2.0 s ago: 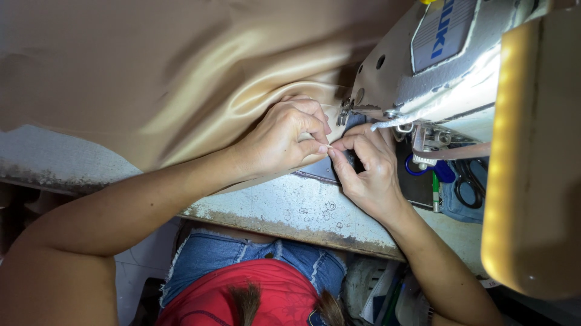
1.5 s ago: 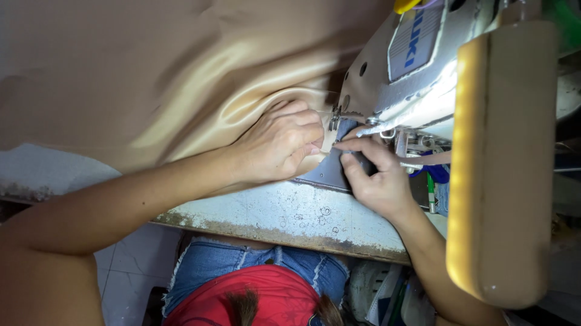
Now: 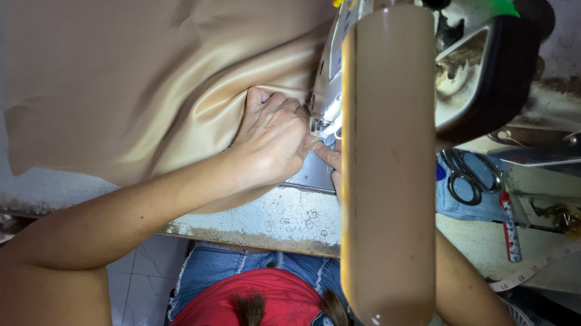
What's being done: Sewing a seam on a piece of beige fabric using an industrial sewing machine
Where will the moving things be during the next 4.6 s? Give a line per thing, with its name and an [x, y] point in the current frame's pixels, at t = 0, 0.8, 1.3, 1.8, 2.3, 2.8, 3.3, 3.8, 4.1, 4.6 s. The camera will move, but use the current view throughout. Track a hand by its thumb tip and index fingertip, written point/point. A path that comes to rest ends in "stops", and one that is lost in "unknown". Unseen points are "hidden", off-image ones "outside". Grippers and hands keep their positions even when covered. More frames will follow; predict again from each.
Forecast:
left hand: [309, 139]/[299, 138] [284, 201]/[277, 170] [292, 180]/[290, 176] [277, 183]/[296, 161] [274, 169]/[309, 155] [275, 169]/[309, 155] [277, 169]/[310, 155] [280, 169]/[311, 154] [280, 168]/[310, 155] [281, 167]/[312, 149]
right hand: [344, 161]/[330, 155] [352, 147]/[329, 141] [345, 153]/[325, 145] [349, 152]/[318, 142] [355, 154]/[322, 143] [351, 158]/[320, 143] [350, 166]/[323, 143] [344, 166]/[322, 145] [346, 167]/[324, 146] [342, 165]/[320, 141]

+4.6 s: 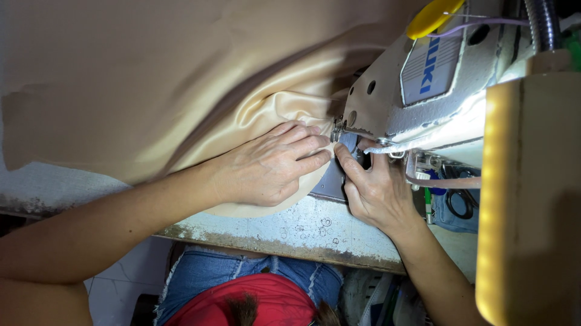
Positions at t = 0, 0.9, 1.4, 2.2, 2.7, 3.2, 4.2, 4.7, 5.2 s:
beige satin fabric: [176, 91] [176, 95] [177, 97] [155, 121] [156, 114] [162, 113] [165, 111] stops
left hand: [297, 172]/[329, 156] [305, 173]/[333, 153] [311, 172]/[329, 152] [166, 113]/[109, 70] [318, 180]/[323, 163] [323, 164]/[320, 156] [309, 202]/[316, 194] [312, 202]/[319, 177] [309, 200]/[313, 181]
right hand: [354, 173]/[335, 148] [353, 169]/[338, 140] [351, 167]/[338, 136] [354, 170]/[342, 138] [352, 166]/[341, 138] [337, 164]/[339, 155] [330, 158]/[337, 157] [331, 159]/[332, 160] [334, 159]/[328, 162]

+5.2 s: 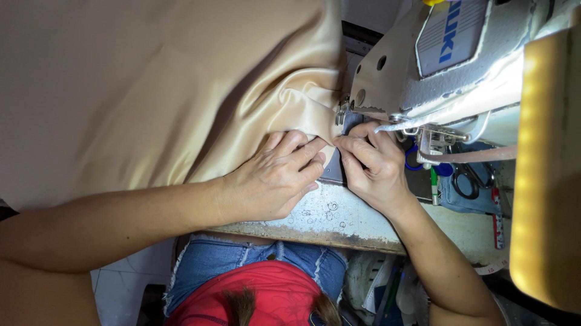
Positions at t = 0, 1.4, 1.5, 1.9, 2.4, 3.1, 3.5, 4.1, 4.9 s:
left hand: [317, 184]/[321, 164] [314, 185]/[320, 166] [315, 185]/[320, 167] [315, 185]/[319, 166] [314, 184]/[318, 167] [310, 183]/[321, 163] [306, 180]/[317, 163] [316, 185]/[321, 167] [315, 184]/[318, 169]
right hand: [341, 142]/[336, 145] [339, 150]/[338, 142] [339, 149]/[340, 142] [337, 143]/[340, 141] [338, 143]/[339, 147] [342, 144]/[337, 148] [344, 148]/[336, 149] [350, 149]/[335, 146] [357, 165]/[334, 145]

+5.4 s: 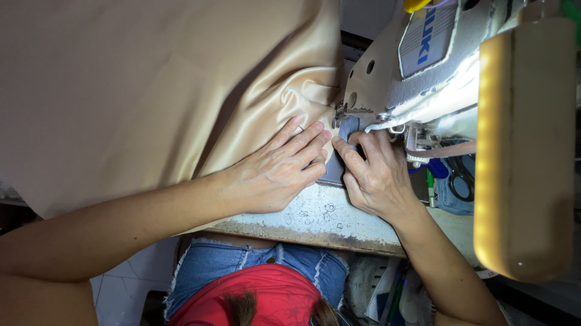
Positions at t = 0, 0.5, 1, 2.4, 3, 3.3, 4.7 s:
beige satin fabric: [170, 98] [172, 96] [170, 101] [168, 108] [168, 109] [172, 111] [177, 110]
left hand: [317, 181]/[321, 163] [317, 173]/[325, 153] [319, 162]/[326, 147] [327, 146]/[321, 145] [295, 190]/[304, 166] [312, 184]/[318, 161] [312, 175]/[317, 154]
right hand: [354, 162]/[333, 141] [352, 159]/[336, 135] [354, 154]/[341, 135] [331, 145]/[335, 147] [335, 142]/[338, 145] [333, 142]/[333, 144] [338, 147]/[330, 147]

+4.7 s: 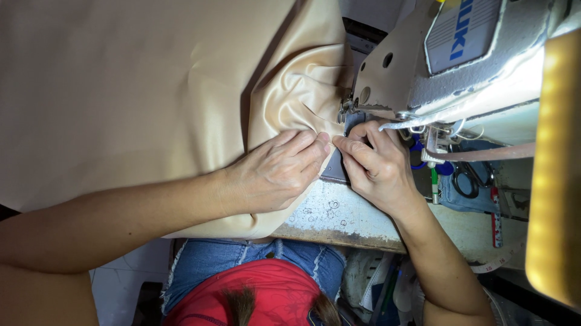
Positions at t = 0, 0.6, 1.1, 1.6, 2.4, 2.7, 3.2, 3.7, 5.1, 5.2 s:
left hand: [318, 173]/[323, 151] [316, 171]/[328, 154] [317, 173]/[329, 155] [319, 174]/[331, 147] [324, 171]/[337, 142] [326, 167]/[338, 138] [327, 162]/[338, 133] [322, 145]/[329, 138] [320, 149]/[327, 139] [319, 148]/[325, 141]
right hand: [345, 144]/[337, 143] [354, 146]/[335, 144] [361, 145]/[334, 141] [364, 147]/[335, 141] [367, 148]/[338, 136] [367, 146]/[339, 133] [370, 147]/[340, 127] [361, 159]/[334, 146] [366, 161]/[344, 149] [366, 162]/[342, 148]

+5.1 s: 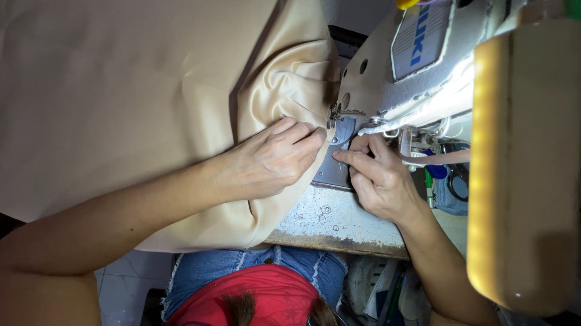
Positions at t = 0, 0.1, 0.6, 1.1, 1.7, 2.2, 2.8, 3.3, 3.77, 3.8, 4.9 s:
beige satin fabric: [165, 107] [165, 108] [166, 108] [166, 107] [164, 108] [165, 110] [166, 111] [165, 112] [166, 114] [165, 114] [159, 123]
left hand: [308, 154]/[315, 145] [307, 153]/[313, 147] [308, 154]/[313, 148] [306, 155]/[313, 147] [306, 158]/[320, 144] [310, 153]/[325, 138] [315, 153]/[323, 138] [324, 153]/[318, 146] [323, 144]/[315, 148] [324, 144]/[315, 147] [313, 207]/[319, 165]
right hand: [356, 165]/[334, 154] [356, 167]/[332, 153] [352, 172]/[329, 157] [349, 174]/[325, 149] [355, 166]/[332, 143] [354, 166]/[331, 138] [354, 163]/[336, 134] [341, 150]/[339, 139] [329, 147]/[333, 142] [329, 146]/[333, 142] [333, 142]/[336, 142]

